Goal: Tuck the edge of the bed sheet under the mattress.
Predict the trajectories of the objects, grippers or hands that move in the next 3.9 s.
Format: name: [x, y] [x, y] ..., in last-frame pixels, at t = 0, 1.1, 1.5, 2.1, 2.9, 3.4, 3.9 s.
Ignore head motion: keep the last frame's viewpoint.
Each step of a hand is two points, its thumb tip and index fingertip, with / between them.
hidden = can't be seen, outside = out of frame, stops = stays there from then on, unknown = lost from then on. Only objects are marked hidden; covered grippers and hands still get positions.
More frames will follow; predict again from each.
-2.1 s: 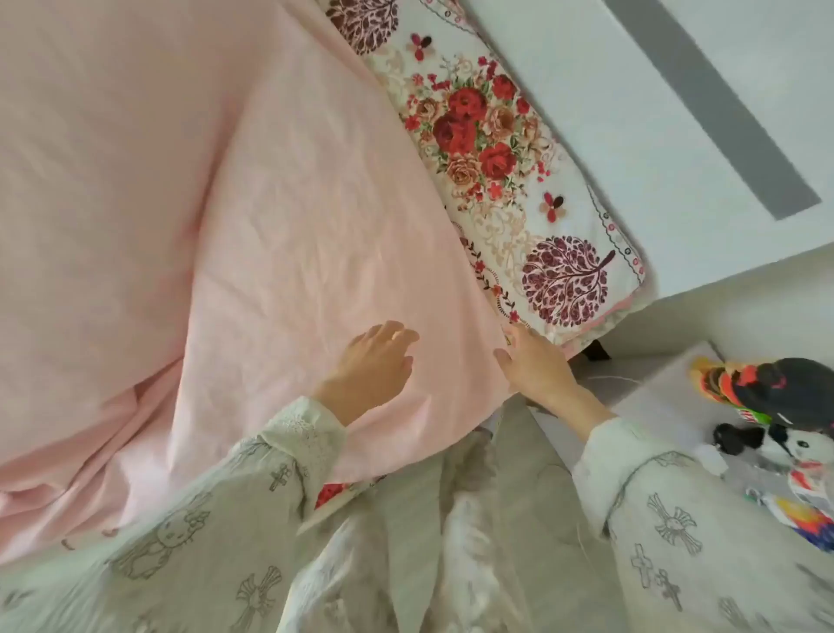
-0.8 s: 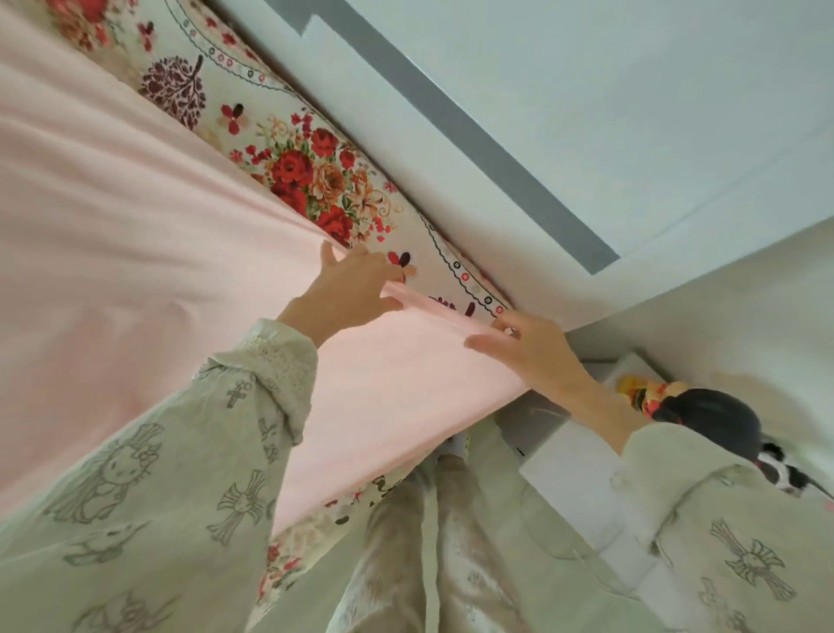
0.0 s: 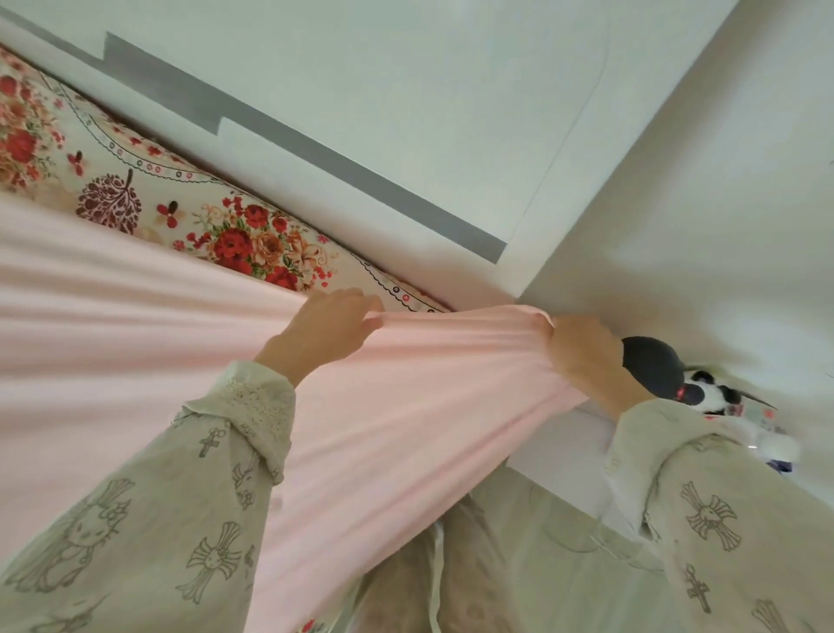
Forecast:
pink bed sheet: [222, 346] [223, 313] [242, 299] [277, 376] [312, 364] [315, 368] [297, 366]
floral mattress pad: [182, 215] [182, 215] [182, 215] [182, 215] [182, 215] [338, 191] [288, 177]
left hand: [383, 312]/[383, 306] [354, 271]/[361, 271] [394, 249]/[400, 250] [345, 287]/[347, 286] [372, 291]/[367, 281] [396, 309]/[403, 292] [381, 288]/[374, 292]
right hand: [548, 310]/[556, 331] [393, 333]/[408, 309] [479, 279]/[489, 304] [484, 336]/[478, 338] [469, 332]/[452, 326] [445, 341]/[430, 347] [450, 318]/[455, 347]

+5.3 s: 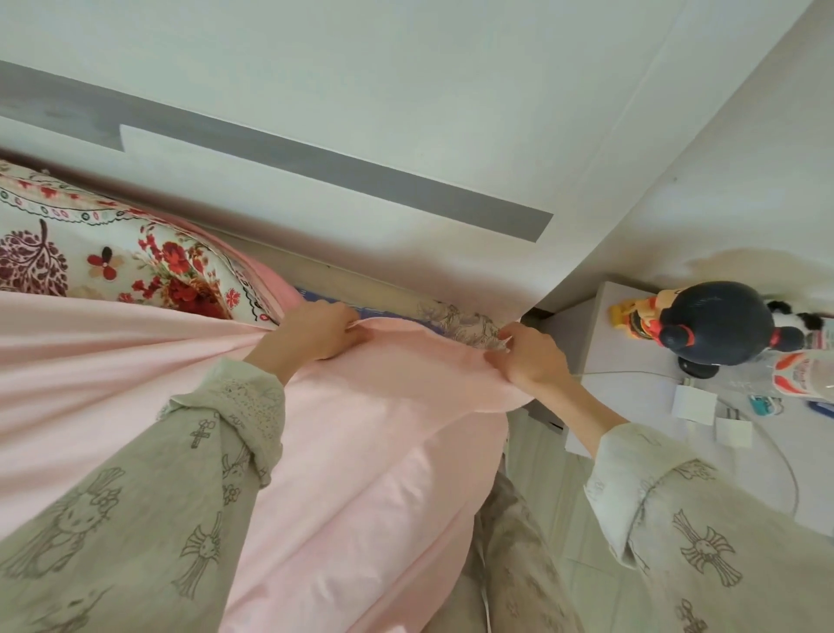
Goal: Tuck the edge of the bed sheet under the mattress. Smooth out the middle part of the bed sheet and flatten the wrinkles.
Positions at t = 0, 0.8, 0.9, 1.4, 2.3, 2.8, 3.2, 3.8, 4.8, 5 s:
pink bed sheet: [306, 437] [246, 439] [228, 441] [180, 436] [128, 357] [165, 352] [190, 335] [252, 354] [213, 575] [248, 597]
floral mattress pad: [130, 261] [81, 241] [58, 241] outside outside [42, 214] [46, 213] [101, 225] outside outside
left hand: [369, 328]/[351, 330] [316, 332]/[293, 331] [297, 335]/[284, 319] [218, 284]/[227, 289] [310, 243]/[310, 238] [361, 309]/[345, 327] [383, 346]/[385, 306] [407, 310]/[384, 286] outside outside
right hand: [485, 349]/[492, 342] [385, 404]/[397, 379] [385, 406]/[396, 377] [384, 410]/[384, 369] [389, 410]/[402, 379] [405, 398]/[414, 355] [439, 345]/[435, 332] [456, 314]/[482, 329] [432, 628]/[419, 613] outside

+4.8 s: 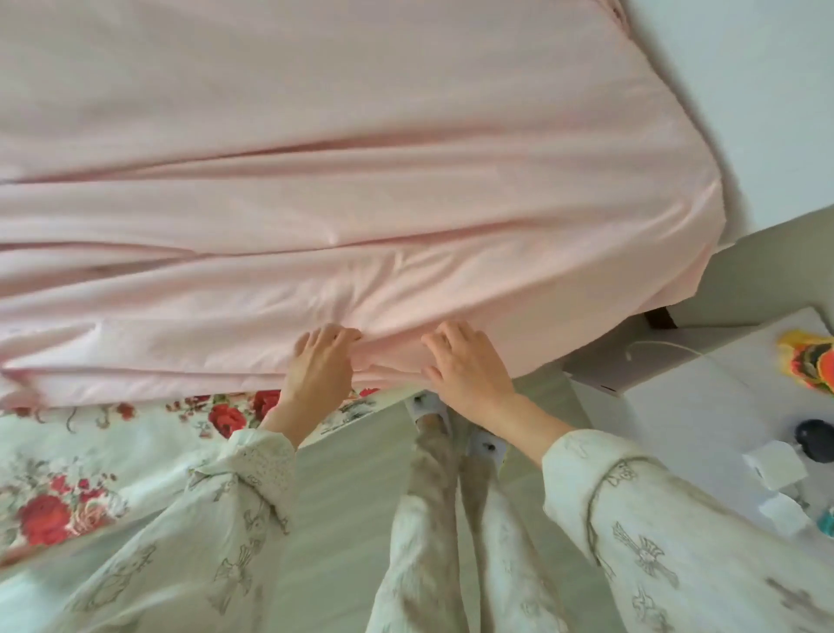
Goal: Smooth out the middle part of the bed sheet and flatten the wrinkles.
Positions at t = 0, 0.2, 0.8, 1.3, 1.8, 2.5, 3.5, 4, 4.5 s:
pink bed sheet: [339, 183] [339, 229] [258, 258] [217, 278] [261, 312] [209, 319] [39, 405] [125, 380] [306, 191]
left hand: [339, 359]/[355, 334] [311, 409]/[324, 392] [255, 405]/[254, 389] [275, 483]/[266, 463] [305, 523]/[309, 511] [113, 567]/[124, 558] [58, 595]/[61, 587] outside/[172, 612] [202, 453]/[231, 441]
right hand: [434, 378]/[437, 359] [387, 431]/[381, 386] [382, 394]/[392, 383] [438, 453]/[429, 446] [460, 501]/[451, 442] [416, 463]/[411, 450] [187, 599]/[182, 564] [234, 614]/[264, 590] [309, 455]/[337, 448]

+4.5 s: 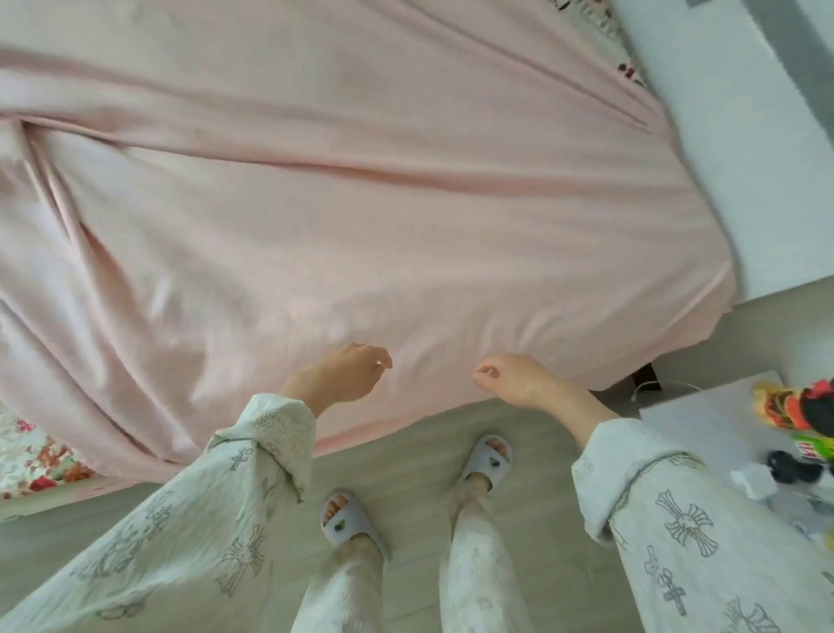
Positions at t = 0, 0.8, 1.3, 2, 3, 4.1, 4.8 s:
pink bed sheet: [339, 222] [339, 222] [520, 92] [576, 17] [576, 22] [516, 18] outside
floral mattress pad: [33, 457] [33, 457] [33, 457] outside outside outside outside
left hand: [377, 362]/[389, 363] [575, 179]/[578, 183] [605, 161]/[606, 163] [647, 91]/[647, 92] [669, 107]/[659, 108] [606, 111]/[594, 110] [610, 106]/[599, 77]
right hand: [474, 373]/[481, 380] [688, 172]/[694, 164] [648, 173]/[669, 186] [647, 160]/[661, 138] [631, 161]/[650, 152] [606, 153]/[600, 178] [607, 107]/[605, 111]

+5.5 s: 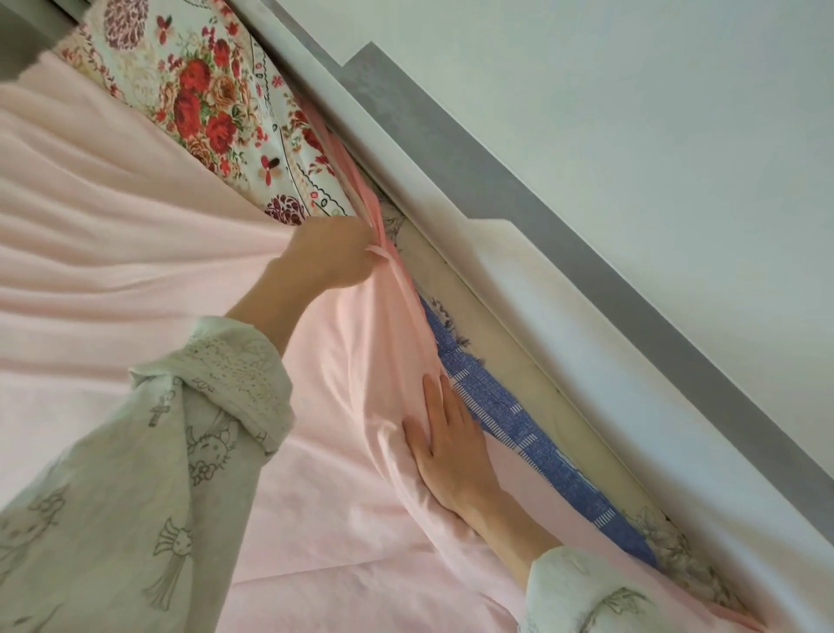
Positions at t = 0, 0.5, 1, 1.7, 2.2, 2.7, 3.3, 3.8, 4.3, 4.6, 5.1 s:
pink bed sheet: [195, 294] [219, 311] [254, 304] [252, 380] [281, 413] [299, 417] [282, 432] [274, 432] [296, 375] [304, 354] [316, 445]
floral mattress pad: [235, 124] [263, 139] [282, 138] [263, 157] [299, 226] [315, 236] [283, 226] stops
left hand: [383, 250]/[372, 254] [424, 274]/[419, 259] [402, 268]/[396, 258] [351, 303]/[349, 305] [457, 378]/[420, 338] [474, 374]/[434, 322] [443, 381]/[429, 335] [433, 361]/[410, 326] [466, 321]/[413, 273] [472, 312]/[424, 262] [468, 436]/[456, 390]
right hand: [407, 414]/[428, 371] [392, 429]/[414, 377] [488, 400]/[483, 439] [476, 461]/[501, 386] [543, 450]/[556, 426] [533, 423]/[551, 385] [518, 379]/[518, 382] [497, 382]/[511, 384] [491, 353]/[510, 345] [489, 374]/[516, 349] [521, 527]/[508, 465]

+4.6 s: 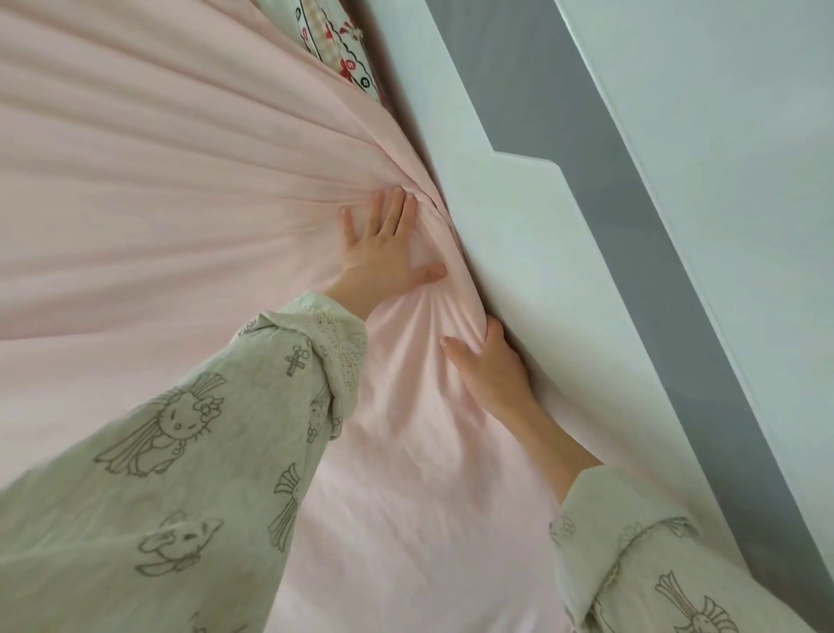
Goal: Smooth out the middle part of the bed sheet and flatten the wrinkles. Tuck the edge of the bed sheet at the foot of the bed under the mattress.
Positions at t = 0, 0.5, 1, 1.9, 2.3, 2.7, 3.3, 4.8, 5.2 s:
pink bed sheet: [235, 255] [225, 366] [207, 455] [249, 600] [271, 591] [280, 590] outside outside outside
left hand: [444, 265]/[407, 193] [405, 395]/[404, 344] [369, 587]/[366, 511] outside outside outside outside outside outside
right hand: [446, 336]/[476, 318] [433, 495]/[437, 433] [492, 600]/[498, 545] outside/[538, 627] [591, 626]/[590, 603] [619, 626]/[624, 609] outside outside outside

